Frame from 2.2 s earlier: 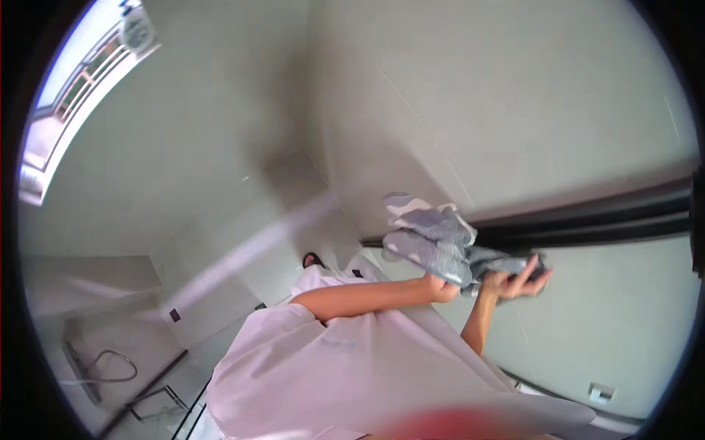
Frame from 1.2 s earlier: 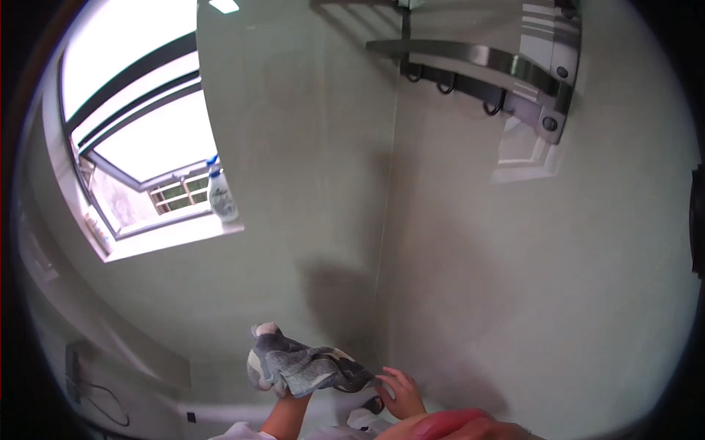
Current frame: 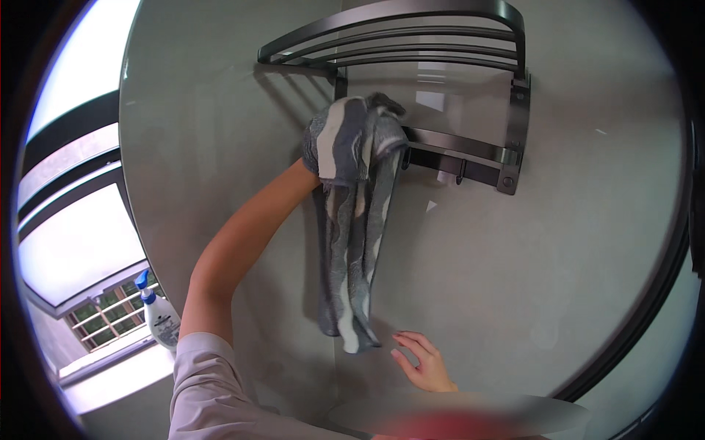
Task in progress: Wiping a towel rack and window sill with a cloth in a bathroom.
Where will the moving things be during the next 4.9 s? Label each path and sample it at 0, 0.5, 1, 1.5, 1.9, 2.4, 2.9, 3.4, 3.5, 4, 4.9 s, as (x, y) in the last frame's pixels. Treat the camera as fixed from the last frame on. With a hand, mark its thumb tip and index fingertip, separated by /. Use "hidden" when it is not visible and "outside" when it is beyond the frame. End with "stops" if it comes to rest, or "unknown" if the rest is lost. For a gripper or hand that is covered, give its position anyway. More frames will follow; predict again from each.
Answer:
gray wavy-striped towel: (352, 187) (308, 120) (343, 150) (467, 185) (466, 209) (328, 155) (339, 192) (295, 140) (322, 123) (434, 180) (329, 148)
left hand: (371, 143)/(371, 104) (329, 53)/(317, 37) (360, 55)/(375, 28) (498, 44)/(485, 30) (478, 52)/(470, 45) (359, 49)/(357, 22) (336, 76)/(327, 54) (315, 47)/(308, 42) (346, 41)/(338, 35) (437, 57)/(427, 47) (346, 79)/(341, 62)
right hand: (396, 353)/(396, 336) (400, 358)/(403, 340) (467, 176)/(463, 144) (537, 247)/(536, 229) (550, 238)/(549, 220) (552, 235)/(553, 216) (554, 231)/(556, 212) (552, 231)/(552, 212) (550, 232)/(550, 213) (550, 234)/(550, 216) (546, 231)/(546, 222)

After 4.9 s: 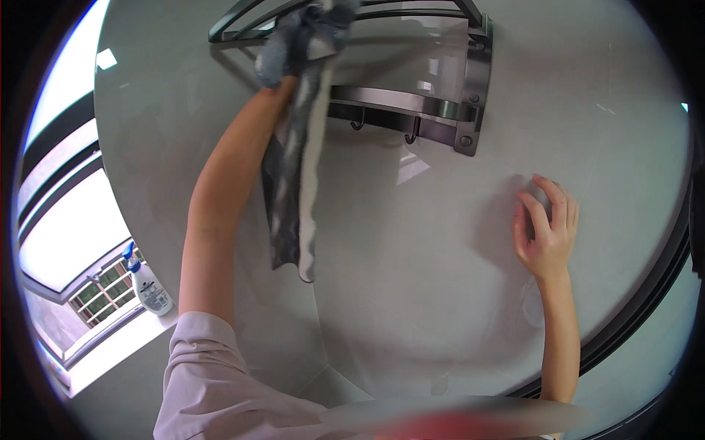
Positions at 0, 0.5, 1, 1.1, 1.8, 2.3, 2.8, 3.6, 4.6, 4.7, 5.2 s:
gray wavy-striped towel: (303, 110) (421, 157) (336, 112) (334, 110) (323, 99) (397, 148) (372, 145) (352, 140) (362, 124) (357, 120) (323, 135)
left hand: (320, 41)/(315, 24) (414, 41)/(415, 15) (348, 49)/(353, 31) (343, 53)/(345, 36) (367, 32)/(377, 23) (430, 54)/(432, 30) (400, 71)/(394, 69) (417, 61)/(416, 51) (415, 56)/(411, 44) (397, 61)/(401, 51) (335, 77)/(337, 63)

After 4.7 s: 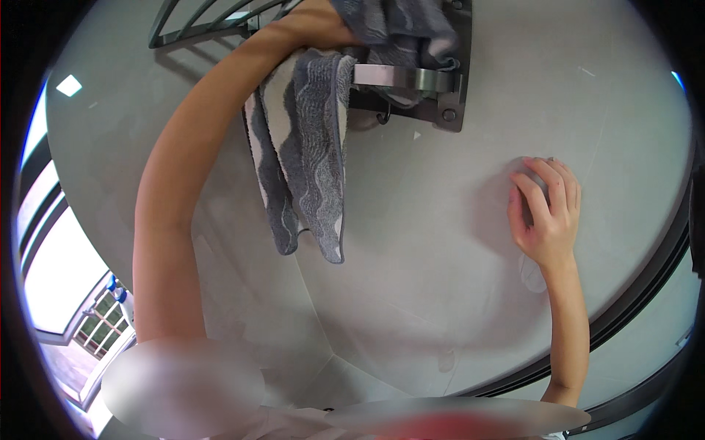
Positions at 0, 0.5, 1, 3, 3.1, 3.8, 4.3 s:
gray wavy-striped towel: (319, 104) (287, 126) (323, 126) (355, 115) (351, 113) (343, 119) (383, 167)
left hand: (357, 35)/(361, 24) (291, 62)/(293, 47) (361, 50)/(364, 48) (382, 47)/(383, 30) (372, 45)/(372, 29) (356, 81)/(359, 69) (409, 145)/(408, 118)

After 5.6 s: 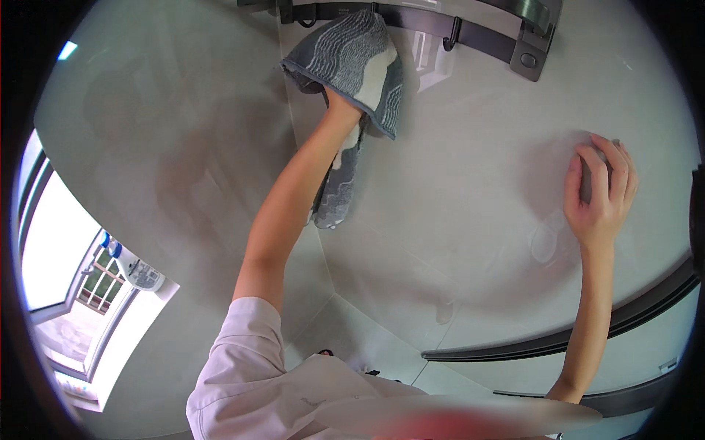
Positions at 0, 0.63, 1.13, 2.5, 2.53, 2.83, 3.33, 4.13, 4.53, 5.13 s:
gray wavy-striped towel: (352, 82) (332, 95) (436, 159) (257, 409) (253, 414) (226, 420) (117, 365) (137, 390) (132, 391) (137, 380)
left hand: (374, 66)/(364, 43) (332, 38)/(330, 32) (466, 170)/(475, 156) (250, 414)/(224, 400) (244, 422)/(219, 409) (208, 435)/(188, 422) (97, 406)/(96, 391) (114, 380)/(105, 376) (115, 378)/(106, 373) (115, 373)/(104, 368)
right hand: (582, 158)/(580, 149) (583, 156)/(582, 146) (591, 150)/(591, 140) (283, 364)/(279, 361) (280, 365)/(277, 362) (246, 366)/(243, 363) (90, 335)/(83, 330) (154, 336)/(148, 330) (183, 399)/(171, 386) (168, 390)/(163, 375)

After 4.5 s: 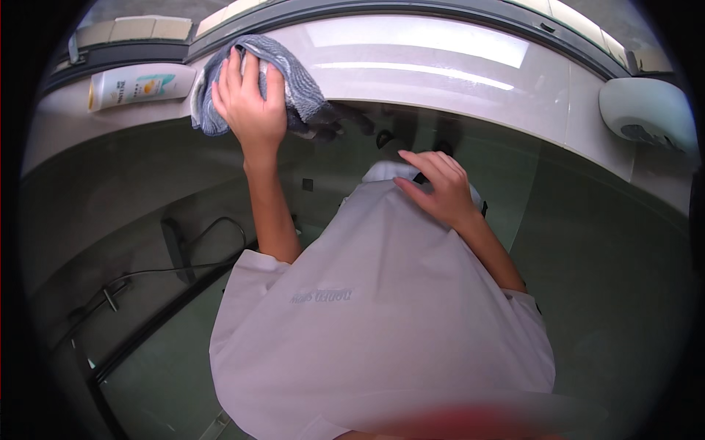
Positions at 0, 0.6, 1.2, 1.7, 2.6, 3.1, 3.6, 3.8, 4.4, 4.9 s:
gray wavy-striped towel: (284, 88) (323, 88) (353, 77) (340, 87) (313, 74) (307, 73) stops
left hand: (276, 69)/(255, 50) (292, 65)/(264, 45) (305, 62)/(274, 43) (302, 64)/(271, 45) (405, 86)/(419, 53) (364, 72)/(379, 31) (362, 75)/(375, 35) (362, 75)/(377, 34) (370, 77)/(381, 34) (376, 78)/(388, 33)
right hand: (403, 180)/(405, 155) (367, 130)/(393, 116) (388, 125)/(406, 118) (470, 152)/(476, 147) (497, 38)/(504, 15) (381, 66)/(368, 50) (378, 75)/(369, 56) (378, 76)/(370, 56) (384, 70)/(371, 54) (389, 70)/(372, 51)

